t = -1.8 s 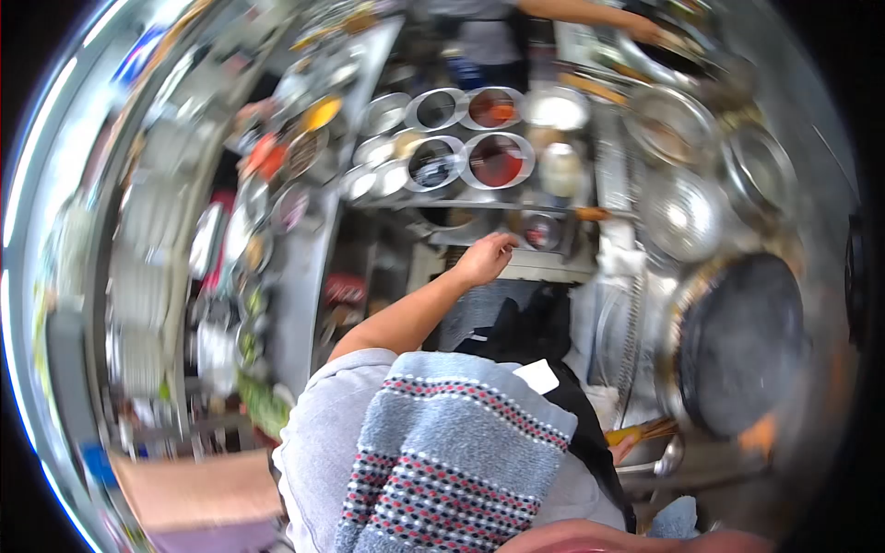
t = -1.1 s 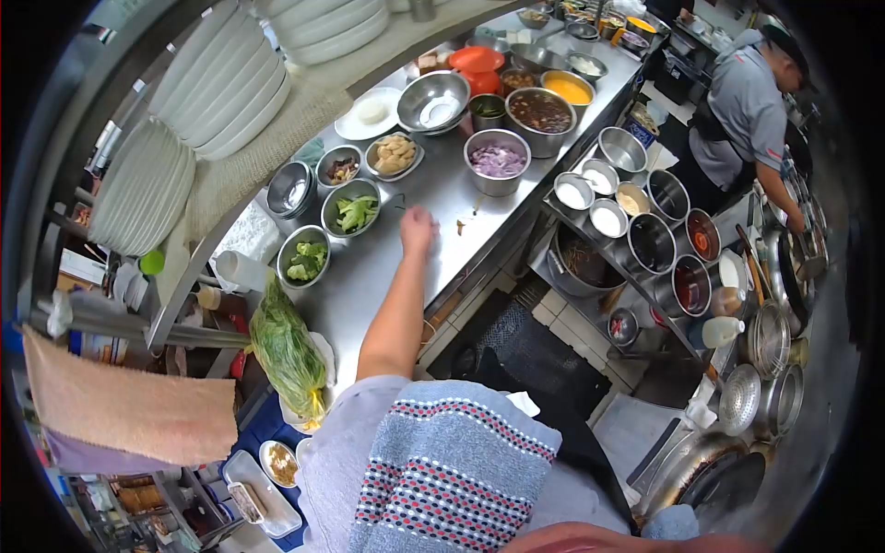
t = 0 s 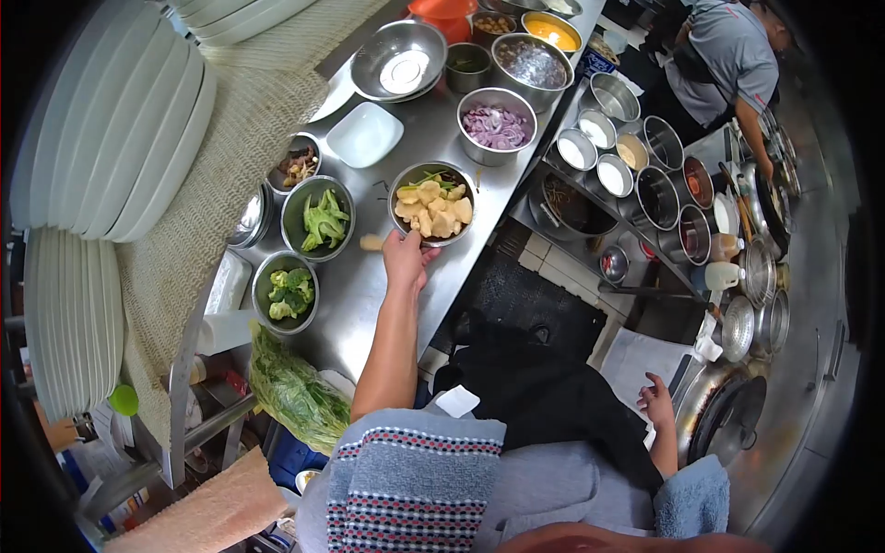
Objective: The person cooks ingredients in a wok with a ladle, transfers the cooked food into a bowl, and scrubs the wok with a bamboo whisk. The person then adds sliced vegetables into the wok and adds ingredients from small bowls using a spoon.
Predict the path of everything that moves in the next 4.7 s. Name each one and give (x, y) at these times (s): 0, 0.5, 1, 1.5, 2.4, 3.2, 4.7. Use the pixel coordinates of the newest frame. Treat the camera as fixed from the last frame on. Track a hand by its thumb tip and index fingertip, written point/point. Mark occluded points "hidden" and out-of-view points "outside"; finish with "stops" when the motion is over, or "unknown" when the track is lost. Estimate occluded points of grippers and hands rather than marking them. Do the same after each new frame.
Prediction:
small steel bowl: (430, 205) (417, 227) (415, 224) (416, 225) (709, 380) (725, 366) (721, 350)
long steel ladle with wooden handle: hidden hidden hidden hidden (663, 536) (691, 549) (750, 433)
pale food slice: (371, 242) (371, 242) (363, 281) hidden hidden hidden hidden
left hand: (418, 229)/(418, 219) (405, 249)/(406, 245) (367, 286)/(358, 268) (390, 237)/(386, 235) (707, 373)/(710, 369) (729, 351)/(730, 349) (715, 343)/(714, 338)
right hand: (643, 391)/(647, 374) (627, 409)/(630, 396) (623, 441)/(623, 435) (596, 474)/(594, 476) (629, 523)/(632, 523) (680, 535)/(670, 548) (720, 457)/(725, 453)

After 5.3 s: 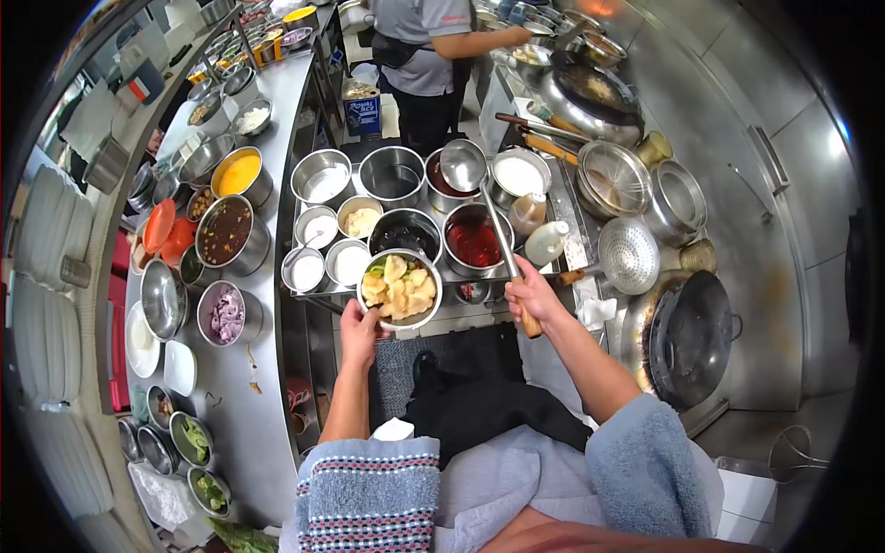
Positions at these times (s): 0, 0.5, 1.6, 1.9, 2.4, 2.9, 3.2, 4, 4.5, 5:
small steel bowl: (400, 289) (371, 246) (690, 291) (713, 335) (717, 335) (705, 307) (585, 203) hidden hidden hidden
long steel ladle with wooden handle: (491, 218) (476, 206) (724, 394) (699, 405) (686, 402) (682, 407) (683, 413) (687, 426) (721, 365) (712, 283)
left hand: (378, 309)/(375, 308) (349, 262)/(346, 263) (677, 284)/(676, 282) (700, 332)/(701, 330) (706, 324)/(709, 325) (687, 297)/(684, 294) (560, 241)/(555, 245) (515, 352)/(517, 341) (672, 362)/(674, 361) (603, 296)/(609, 295)
right hand: (509, 289)/(511, 258) (498, 250)/(495, 228) (694, 451)/(703, 426) (660, 442)/(677, 432) (637, 450)/(664, 439) (632, 447)/(658, 441) (641, 446)/(661, 437) (651, 465)/(671, 454) (689, 401)/(704, 392) (709, 273)/(706, 268)

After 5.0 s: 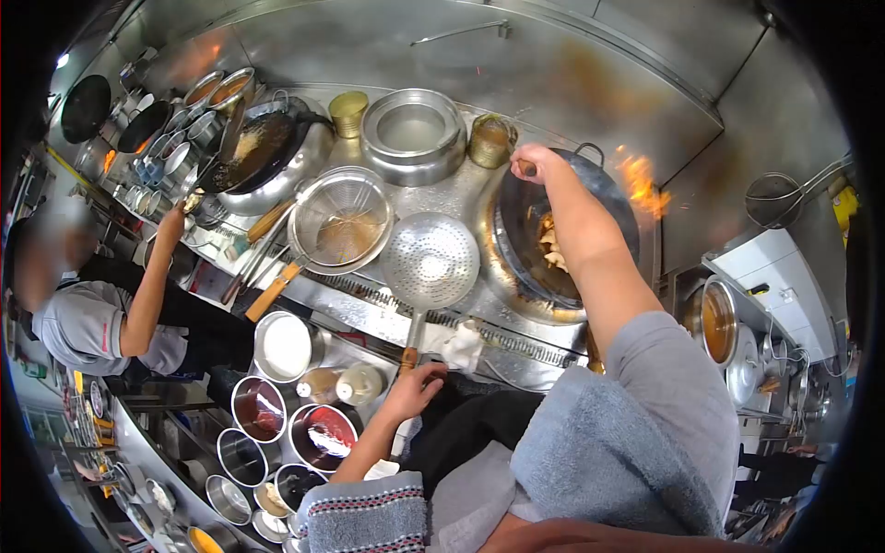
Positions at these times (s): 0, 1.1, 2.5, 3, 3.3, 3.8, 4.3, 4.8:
long steel ladle with wooden handle: (527, 169) (545, 120) (419, 333) (332, 361) (331, 366) (330, 368) (323, 378) (414, 354)
white cloth: (462, 347) (462, 347) (307, 447) (291, 385) (289, 389) (293, 381) (283, 439) (349, 444)
left hand: (442, 384)/(447, 369) (458, 394)/(446, 376) (316, 441)/(311, 422) (287, 378)/(294, 380) (286, 382)/(291, 385) (288, 375)/(292, 376) (279, 432)/(281, 425) (350, 438)/(348, 428)
right hand: (513, 167)/(505, 163) (553, 144)/(556, 143) (505, 394)/(485, 374) (416, 378)/(374, 360) (421, 381)/(373, 363) (426, 383)/(376, 361) (411, 424)/(381, 382) (513, 395)/(473, 368)

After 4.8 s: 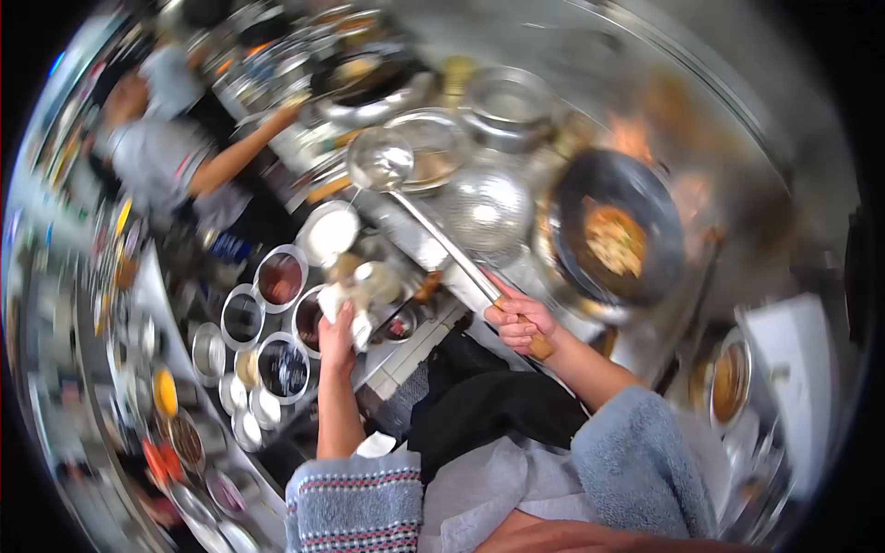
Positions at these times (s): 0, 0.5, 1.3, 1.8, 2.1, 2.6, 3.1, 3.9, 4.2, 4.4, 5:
long steel ladle with wooden handle: (437, 232) (663, 299) (647, 294) (638, 296) (644, 315) (655, 322) (655, 319) (656, 306) (660, 318) (652, 292) (670, 297)
black wok: (615, 228) (615, 228) (614, 222) (612, 220) (609, 230) (604, 234) (603, 242) (605, 235) stops
white cloth: (346, 311) (536, 282) (565, 266) (571, 267) (573, 274) (563, 290) (550, 299) (567, 288) (585, 283) (564, 288) (558, 297)
left hand: (349, 304)/(352, 298) (550, 270)/(552, 278) (578, 248)/(585, 264) (589, 256)/(588, 264) (590, 266)/(591, 272) (580, 283)/(582, 285) (569, 292)/(571, 293) (580, 284)/(581, 287) (600, 277)/(602, 284) (580, 286)/(581, 289) (575, 294)/(577, 297)
right hand: (509, 304)/(484, 272) (646, 348)/(656, 323) (627, 339)/(640, 317) (620, 366)/(641, 331) (654, 407)/(665, 360) (664, 410)/(673, 365) (656, 403)/(670, 364) (665, 391)/(678, 352) (683, 399)/(687, 357) (657, 368)/(665, 330) (667, 380)/(678, 343)

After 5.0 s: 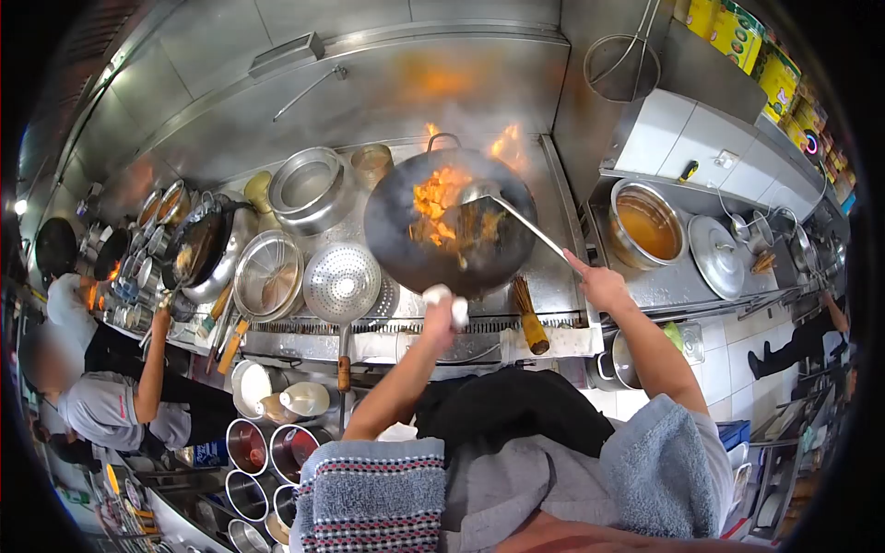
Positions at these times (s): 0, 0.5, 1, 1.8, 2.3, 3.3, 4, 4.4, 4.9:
long steel ladle with wooden handle: (528, 227) (511, 239) (535, 261) (611, 257) (517, 263) (493, 256) (452, 284) (489, 249) (538, 169)
black wok: (451, 221) (455, 219) (457, 206) (452, 228) (453, 210) (445, 226) (455, 244) (442, 216) (458, 198)
white cloth: (448, 306) (449, 304) (439, 272) (439, 290) (444, 272) (421, 290) (422, 305) (428, 280) (437, 274)
left hand: (452, 294)/(456, 295) (455, 293)/(458, 294) (442, 259)/(447, 265) (442, 269)/(448, 271) (444, 261)/(450, 263) (422, 282)/(427, 281) (426, 290)/(431, 294) (430, 267)/(435, 270) (447, 278)/(429, 269)
right hand: (589, 290)/(570, 254) (573, 292)/(550, 259) (554, 349)/(566, 310) (614, 337)/(624, 294) (585, 316)/(557, 276) (542, 327)/(531, 285) (481, 301)/(481, 310) (517, 272)/(513, 269) (613, 225)/(578, 200)

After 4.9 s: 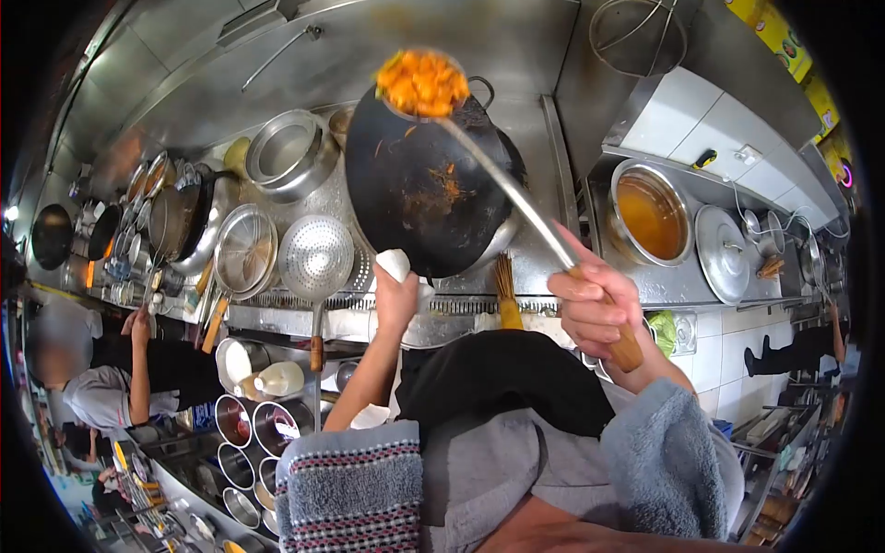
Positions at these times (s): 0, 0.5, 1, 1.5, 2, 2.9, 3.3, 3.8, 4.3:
long steel ladle with wooden handle: (498, 180) (512, 214) (394, 286) outside outside outside outside outside outside
white cloth: (398, 268) (396, 256) (395, 424) outside outside outside outside outside outside
left hand: (407, 275)/(389, 262) (398, 246)/(401, 249) (386, 412)/(394, 412) outside outside outside outside outside outside
right hand: (587, 268)/(549, 222) (552, 251)/(534, 230) (484, 320)/(448, 292) outside outside outside outside outside outside

